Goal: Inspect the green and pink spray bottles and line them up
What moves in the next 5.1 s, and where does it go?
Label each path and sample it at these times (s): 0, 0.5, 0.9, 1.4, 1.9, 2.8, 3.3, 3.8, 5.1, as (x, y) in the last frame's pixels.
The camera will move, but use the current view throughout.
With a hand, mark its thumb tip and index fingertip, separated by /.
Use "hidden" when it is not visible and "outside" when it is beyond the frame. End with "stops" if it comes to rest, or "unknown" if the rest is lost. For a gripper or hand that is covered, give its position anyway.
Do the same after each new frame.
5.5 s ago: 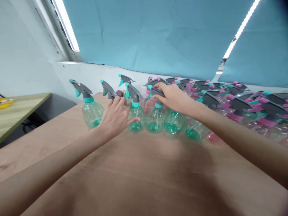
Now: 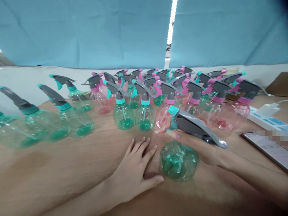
green spray bottle with grey and teal trigger: (180, 152) (182, 153) (181, 151) (181, 150) (181, 150) (182, 150) (182, 150) (183, 151) (186, 149)
right hand: (171, 135)/(167, 135) (171, 132)/(174, 141) (173, 135)/(164, 131) (170, 136)/(159, 119) (171, 137)/(161, 130) (170, 134)/(160, 133) (174, 134)/(165, 135) (173, 137)/(162, 136) (170, 134)/(158, 114)

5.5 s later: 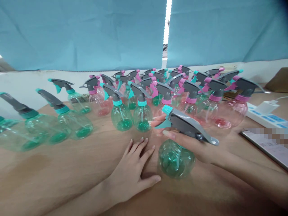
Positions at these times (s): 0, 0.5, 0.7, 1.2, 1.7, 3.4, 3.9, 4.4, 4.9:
green spray bottle with grey and teal trigger: (178, 150) (177, 149) (178, 149) (178, 149) (177, 149) hidden (175, 153) (175, 155) (175, 156)
right hand: (165, 135)/(154, 119) (165, 132)/(170, 138) (167, 131)/(169, 139) (166, 131)/(159, 131) (166, 132)/(155, 120) unknown

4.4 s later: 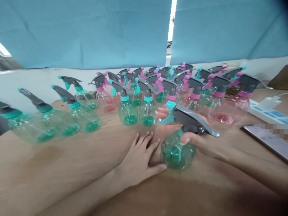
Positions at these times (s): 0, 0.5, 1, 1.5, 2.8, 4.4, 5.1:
green spray bottle with grey and teal trigger: (181, 142) (180, 144) (141, 137) (105, 122) (106, 111) stops
green spray bottle with grey and teal trigger: (127, 108) (127, 108) (127, 108) (127, 108) (127, 108) (170, 159) (179, 149)
left hand: (167, 168)/(160, 142) (155, 166)/(152, 144) (121, 173)/(127, 164) (123, 192)/(131, 185) (112, 163)/(117, 152) (179, 189)/(166, 144) unknown

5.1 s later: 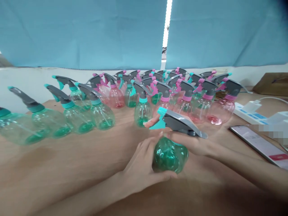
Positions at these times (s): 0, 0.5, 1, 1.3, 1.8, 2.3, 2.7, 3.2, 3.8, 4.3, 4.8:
green spray bottle with grey and teal trigger: (171, 149) (168, 137) (168, 135) (167, 133) (169, 135) (169, 135) (169, 136) (169, 136) (172, 135) (179, 134) (175, 135)
right hand: (164, 135)/(151, 127) (167, 129)/(167, 133) unknown

